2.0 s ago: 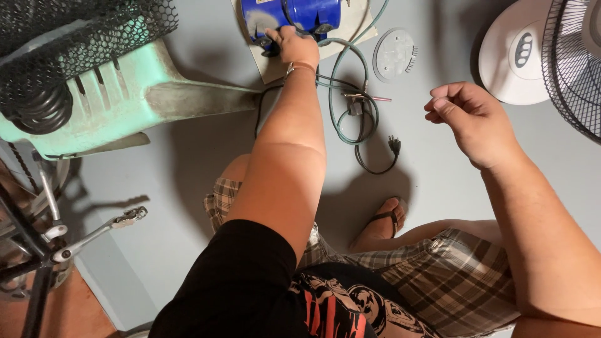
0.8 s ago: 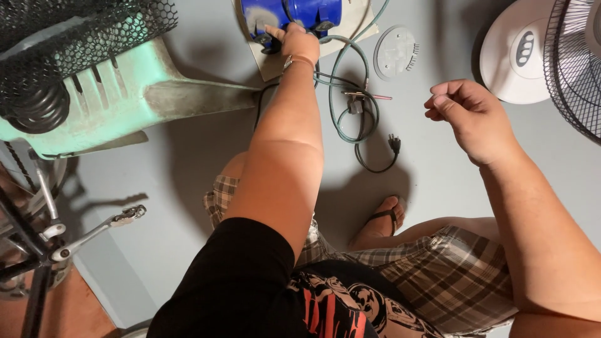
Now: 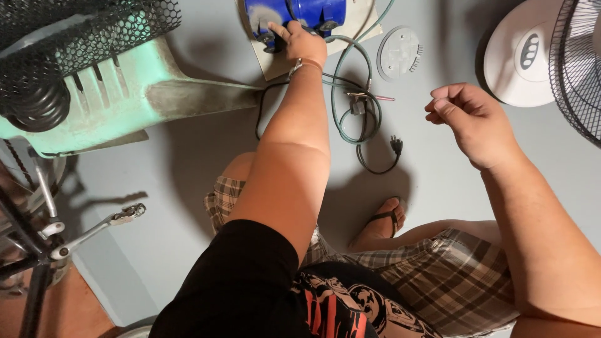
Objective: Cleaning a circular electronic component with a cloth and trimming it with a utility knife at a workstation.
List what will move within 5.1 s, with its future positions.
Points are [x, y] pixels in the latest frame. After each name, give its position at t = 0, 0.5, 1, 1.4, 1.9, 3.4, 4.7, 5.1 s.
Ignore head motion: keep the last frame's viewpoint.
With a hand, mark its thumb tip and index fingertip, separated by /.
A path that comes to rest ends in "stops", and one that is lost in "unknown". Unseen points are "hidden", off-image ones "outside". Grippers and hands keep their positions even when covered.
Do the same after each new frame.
left hand: [307, 44]/[301, 27] [306, 50]/[300, 21] [303, 42]/[295, 26] [304, 39]/[295, 23] [300, 44]/[274, 13] [330, 54]/[319, 16] stops

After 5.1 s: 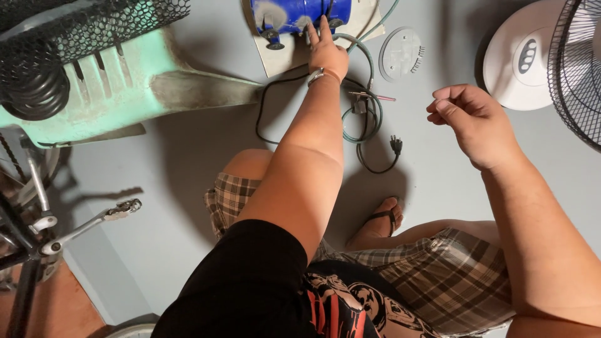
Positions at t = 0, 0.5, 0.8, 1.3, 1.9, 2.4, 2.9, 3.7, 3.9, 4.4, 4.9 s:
small gray cloth: [307, 36] [306, 35] [306, 35] [305, 34] [301, 23] hidden hidden hidden hidden hidden [300, 21]
left hand: [333, 50]/[322, 16] [331, 48]/[321, 18] [331, 46]/[320, 16] [309, 40]/[279, 33] [304, 30]/[275, 26] [301, 26]/[271, 24] [302, 29]/[270, 23] [305, 32]/[269, 26] [304, 32]/[270, 25] stops

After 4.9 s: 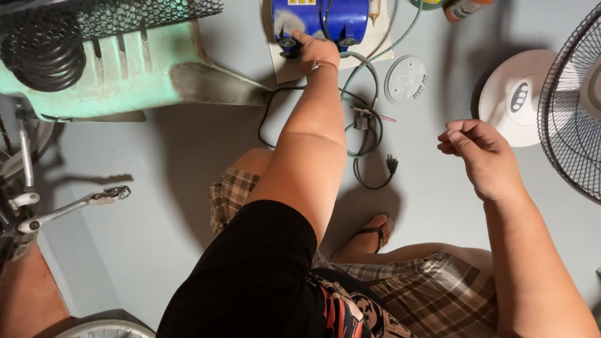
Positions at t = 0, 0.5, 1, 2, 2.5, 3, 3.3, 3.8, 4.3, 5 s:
right hand: [454, 135]/[449, 132] [453, 135]/[448, 132] [451, 134]/[446, 130] [447, 132]/[442, 128] [448, 134]/[443, 130] [445, 135]/[441, 129] [448, 137]/[444, 131] [445, 137]/[441, 131] [440, 139]/[436, 133] [439, 140]/[433, 134]

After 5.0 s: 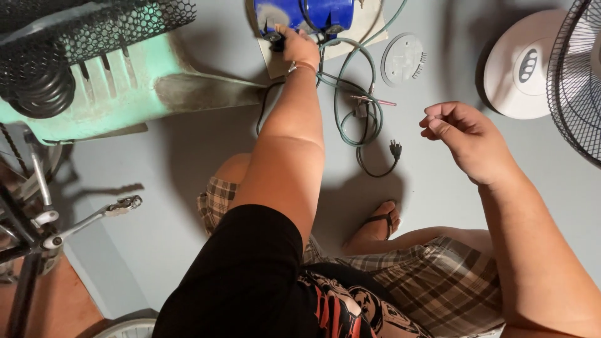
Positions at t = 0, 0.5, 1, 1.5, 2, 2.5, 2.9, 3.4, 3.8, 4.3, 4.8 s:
left hand: [300, 33]/[274, 24] [307, 35]/[279, 27] [295, 41]/[276, 26] [300, 38]/[275, 26] [295, 35]/[275, 28] [297, 30]/[274, 27] [298, 30]/[275, 26] [297, 27]/[274, 23] [299, 27]/[287, 15] [259, 14]/[265, 7] [215, 79]/[216, 78]
right hand: [433, 123]/[428, 116] [434, 119]/[428, 114] [432, 120]/[426, 112] [434, 123]/[428, 116] [434, 122]/[427, 115] [432, 123]/[426, 115] [432, 121]/[426, 114] [434, 121]/[428, 114] [436, 120]/[429, 112] [367, 87]/[370, 87] [294, 36]/outside

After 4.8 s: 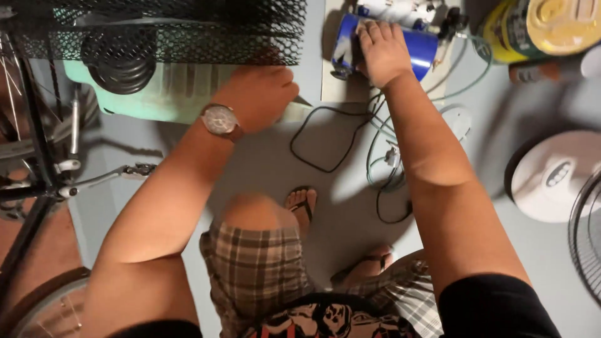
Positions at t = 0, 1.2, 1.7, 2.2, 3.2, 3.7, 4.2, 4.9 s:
left hand: [281, 99]/[283, 98] [281, 92]/[271, 93] [280, 90]/[271, 93] [280, 89]/[272, 91] [278, 87]/[274, 91] [277, 86]/[274, 91] [270, 87]/[271, 92] [277, 87]/[275, 92]
right hand: [357, 68]/[362, 26] [351, 63]/[357, 16] stops

